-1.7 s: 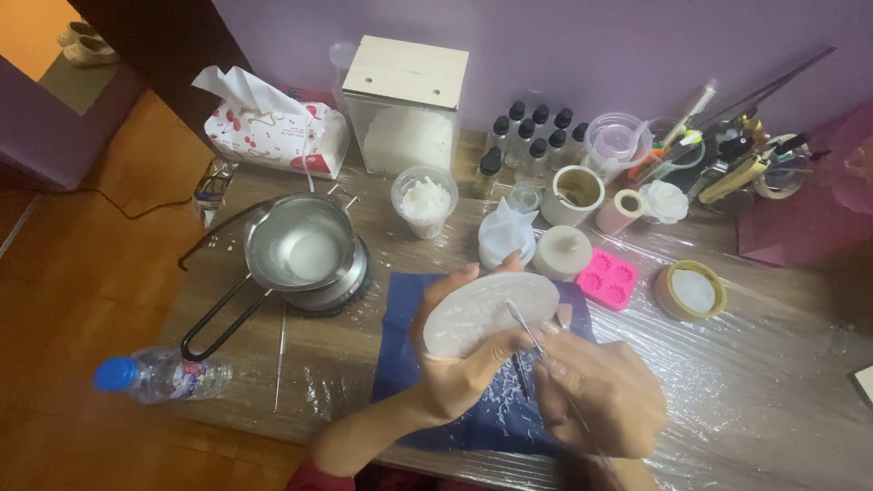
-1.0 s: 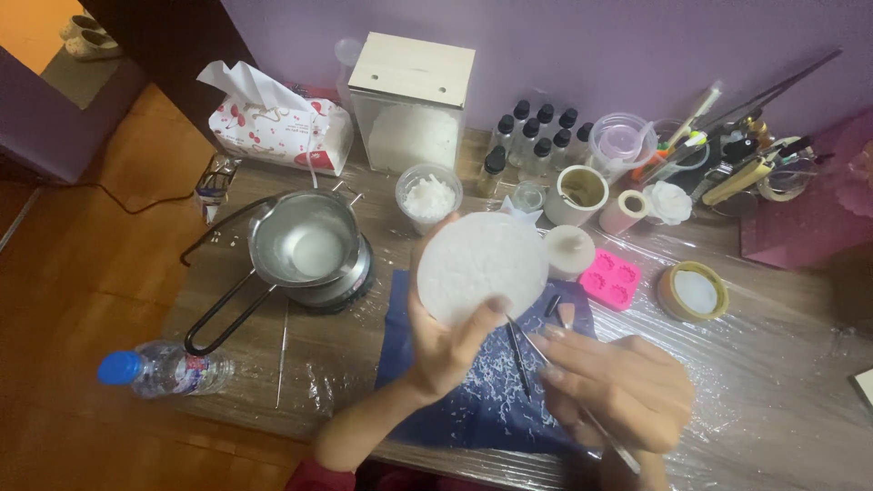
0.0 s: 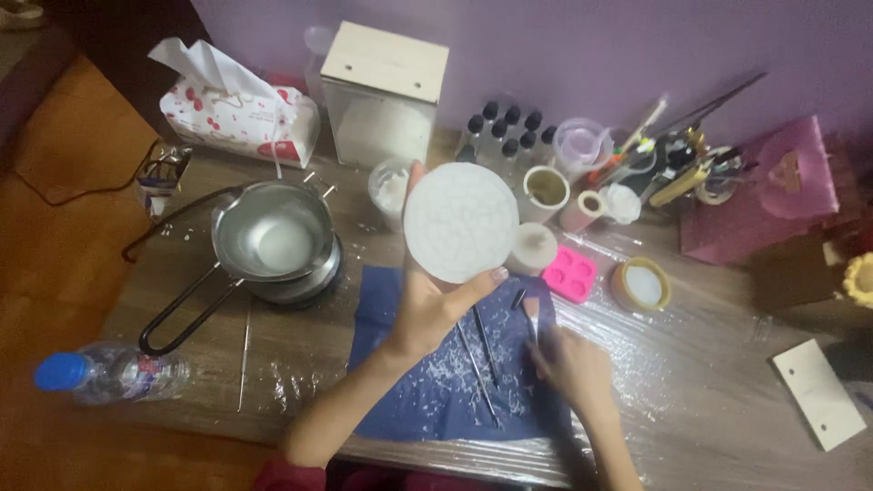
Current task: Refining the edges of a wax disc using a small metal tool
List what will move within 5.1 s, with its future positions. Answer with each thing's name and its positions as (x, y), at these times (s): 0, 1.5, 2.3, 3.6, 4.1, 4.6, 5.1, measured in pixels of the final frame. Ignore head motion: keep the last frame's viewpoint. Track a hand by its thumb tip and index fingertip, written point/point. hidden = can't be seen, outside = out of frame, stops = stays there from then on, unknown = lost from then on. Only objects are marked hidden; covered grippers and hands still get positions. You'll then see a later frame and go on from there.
white wax disc: (461, 222) (525, 271) (526, 275) (506, 271) (509, 271) (517, 279) (518, 275)
pink-handled brush: (537, 341) (618, 303) (621, 332) (599, 311) (602, 316) (593, 324) (630, 304)
left hand: (505, 275)/(416, 171) (494, 261)/(542, 229) (494, 269)/(541, 236) (463, 265)/(518, 231) (461, 264)/(523, 236) (478, 275)/(534, 243) (483, 279)/(533, 245)
right hand: (529, 343)/(554, 342) (574, 315)/(548, 300) (558, 359)/(517, 342) (576, 334)/(549, 333) (558, 363)/(527, 358) (547, 373)/(513, 361) (569, 350)/(537, 345)

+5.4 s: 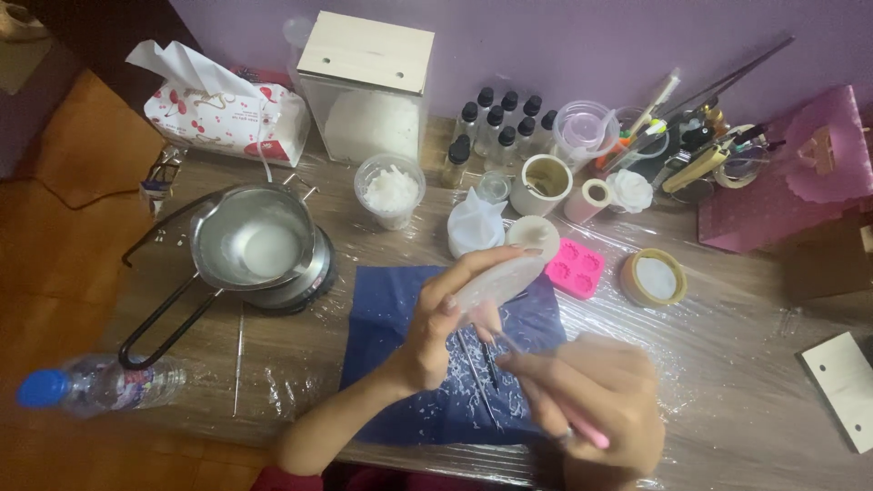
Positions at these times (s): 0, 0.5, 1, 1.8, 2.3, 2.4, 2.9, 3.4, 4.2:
white wax disc: (496, 284) (492, 282) (492, 281) (456, 265) (493, 261) (501, 260) (565, 281) (565, 294) (449, 274)
pink-handled brush: (542, 379) (520, 337) (492, 289) (512, 331) (505, 402) (500, 423) (472, 405) (463, 410) (562, 382)
left hand: (452, 300)/(520, 255) (457, 303)/(516, 252) (452, 293)/(519, 256) (408, 273)/(474, 231) (416, 264)/(453, 234) (425, 262)/(458, 235) (436, 276)/(454, 256) (485, 263)/(501, 241) (396, 276)/(478, 246)
right hand: (530, 376)/(502, 368) (542, 373)/(512, 363) (528, 365)/(514, 342) (541, 382)/(532, 368) (522, 450)/(522, 457) (510, 465)/(518, 474) (479, 444)/(483, 452) (477, 435)/(483, 455) (577, 407)/(573, 402)

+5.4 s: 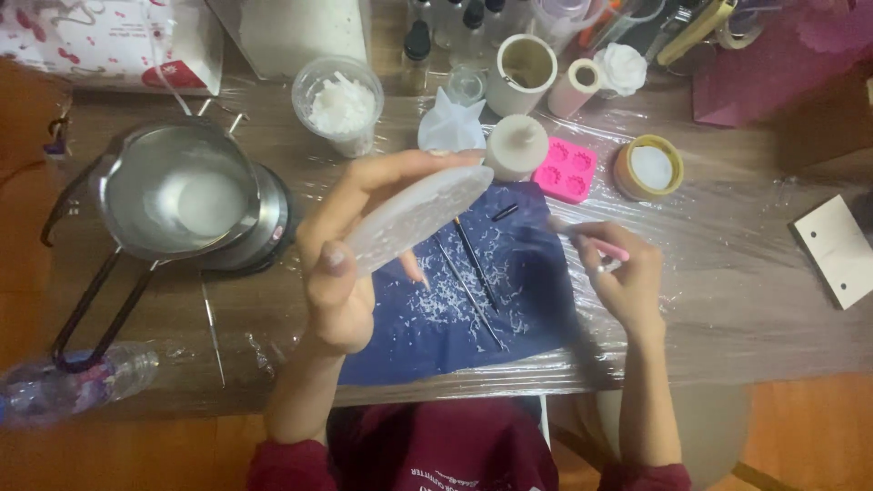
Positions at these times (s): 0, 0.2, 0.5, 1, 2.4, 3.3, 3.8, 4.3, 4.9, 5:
white wax disc: (417, 215) (417, 226) (429, 228) (430, 240) (449, 216) (483, 204) (464, 235) (448, 258) (446, 269) (447, 269)
thin metal carving tool: (468, 293) (468, 293) (468, 293) (463, 294) (752, 226) (806, 230) (634, 329) (603, 384) (592, 419) (595, 413)
pink-handled brush: (589, 240) (562, 273) (552, 255) stops
left hand: (338, 249)/(436, 168) (335, 254)/(438, 169) (366, 257)/(457, 175) (367, 272)/(459, 185) (435, 216)/(466, 163) (430, 220)/(482, 118) (506, 296)/(512, 167) (501, 330)/(508, 176) (495, 352)/(508, 185) (497, 351)/(508, 185)
right hand: (582, 248)/(568, 241) (553, 280)/(558, 242) (488, 326)/(511, 327) (483, 325)/(497, 314) (771, 215)/(849, 185) (638, 231)/(697, 221) (553, 302)/(540, 279) (539, 338)/(513, 319) (572, 386)/(504, 348) (573, 382)/(505, 344)

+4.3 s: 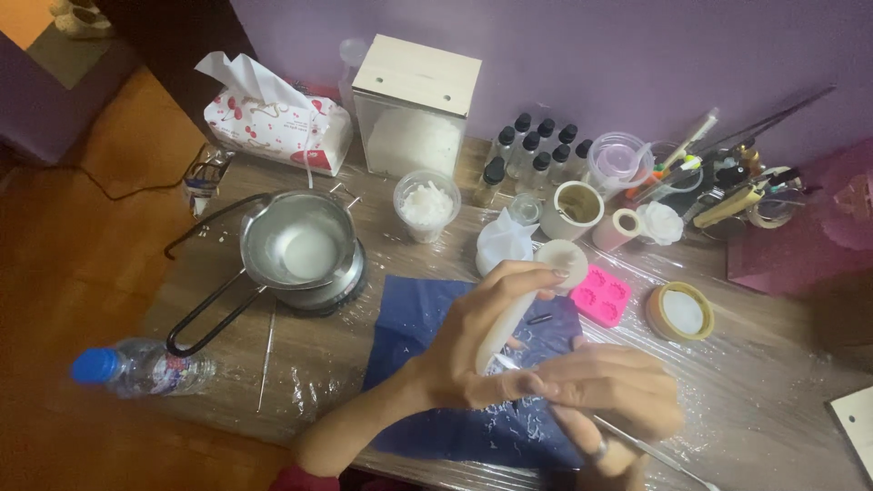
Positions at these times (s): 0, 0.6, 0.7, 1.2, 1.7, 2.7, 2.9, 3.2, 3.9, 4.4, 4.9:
white wax disc: (506, 327) (505, 333) (506, 333) (509, 330) (507, 331) (502, 307) (514, 324) (515, 327) (517, 335) (528, 335) (512, 282)
thin metal carving tool: (607, 424) (591, 417) (595, 415) (612, 396) (614, 390) (611, 351) (601, 365) (606, 365) (582, 362) (605, 351) (625, 342)
left hand: (537, 386)/(559, 281) (533, 396)/(558, 287) (535, 396)/(559, 287) (538, 373)/(558, 293) (539, 372)/(552, 293) (540, 398)/(540, 253) (544, 407)/(559, 271) (557, 381)/(556, 263) (557, 394)/(550, 282) (547, 374)/(557, 288) (518, 285)/(511, 256)
right hand: (563, 410)/(543, 392) (584, 445)/(533, 413) (586, 443)/(533, 410) (569, 411)/(527, 400) (568, 397)/(531, 395) (564, 354)/(569, 292) (548, 363)/(553, 305) (550, 378)/(544, 311) (562, 369)/(536, 351) (609, 351)/(574, 324) (629, 396)/(569, 335)

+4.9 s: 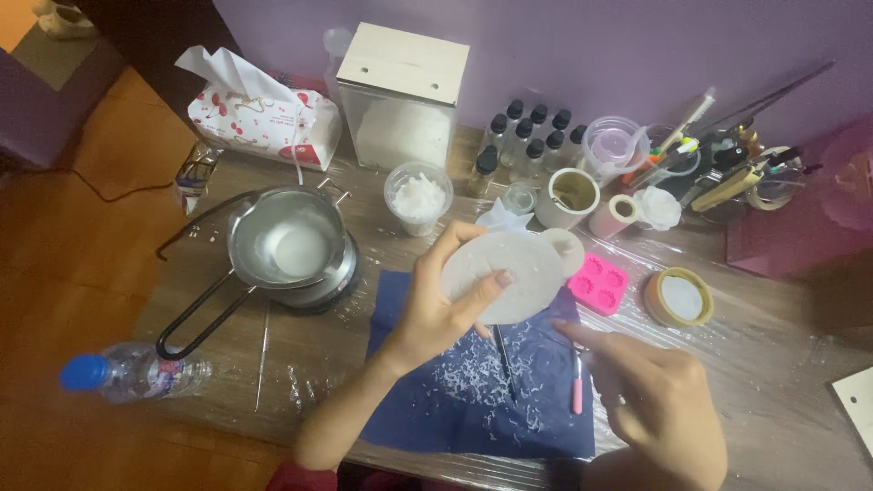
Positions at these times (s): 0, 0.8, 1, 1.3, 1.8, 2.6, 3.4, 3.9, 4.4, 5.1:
white wax disc: (502, 277) (496, 323) (491, 330) (490, 344) (491, 362) (494, 364) (495, 359) (501, 376) (483, 357) (483, 363)
thin metal carving tool: (597, 355) (587, 345) (576, 355) (572, 370) (570, 383) (570, 377) (567, 361) (569, 376) (576, 397) (568, 400)
left hand: (508, 279)/(501, 249) (507, 300)/(512, 293) (506, 308)/(511, 303) (510, 324)/(519, 317) (513, 346)/(523, 338) (515, 347)/(525, 345) (517, 339)/(522, 337) (523, 356)/(532, 353) (504, 336)/(512, 331) (506, 347)/(513, 339)
right hand: (625, 388)/(563, 328) (577, 345)/(553, 305) (574, 354)/(549, 311) (569, 368)/(541, 329) (571, 378)/(547, 356) (569, 369)/(549, 361) (567, 356)/(543, 342) (581, 376)/(549, 363) (569, 388)/(535, 341) (565, 392)/(533, 357)

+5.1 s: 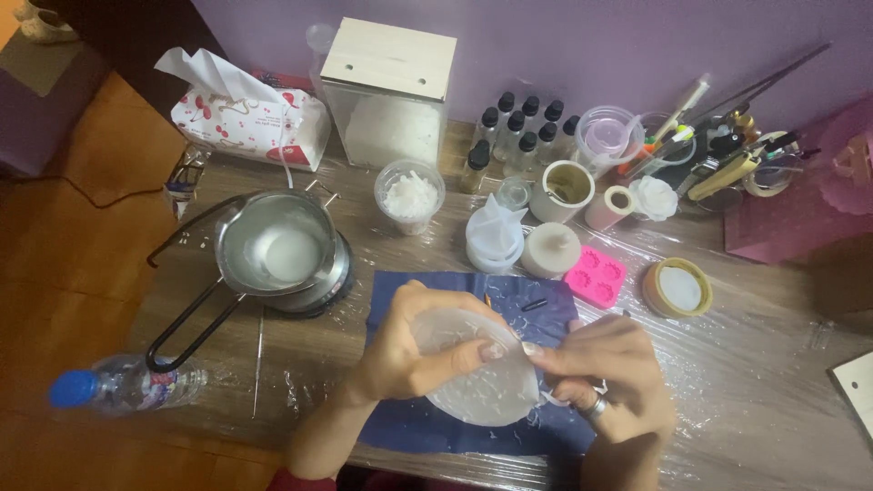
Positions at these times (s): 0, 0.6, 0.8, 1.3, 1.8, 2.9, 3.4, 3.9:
white wax disc: (475, 366) (476, 367) (477, 368) (476, 366) (477, 370) (487, 380) (493, 380) (499, 363)
thin metal carving tool: (562, 401) (562, 398) (563, 401) (570, 401) (562, 393) (567, 389) (570, 387) (571, 351)
left hand: (497, 349)/(505, 340) (498, 350)/(509, 344) (499, 352)/(508, 347) (497, 349)/(508, 343) (502, 354)/(512, 345) (511, 365)/(521, 359) (513, 362)/(523, 355) (519, 344)/(528, 340)
right hand: (559, 393)/(526, 357) (575, 379)/(530, 357) (576, 377)/(529, 360) (573, 388)/(534, 359) (562, 384)/(528, 360) (580, 376)/(541, 374) (582, 377)/(545, 374) (583, 349)/(561, 337)

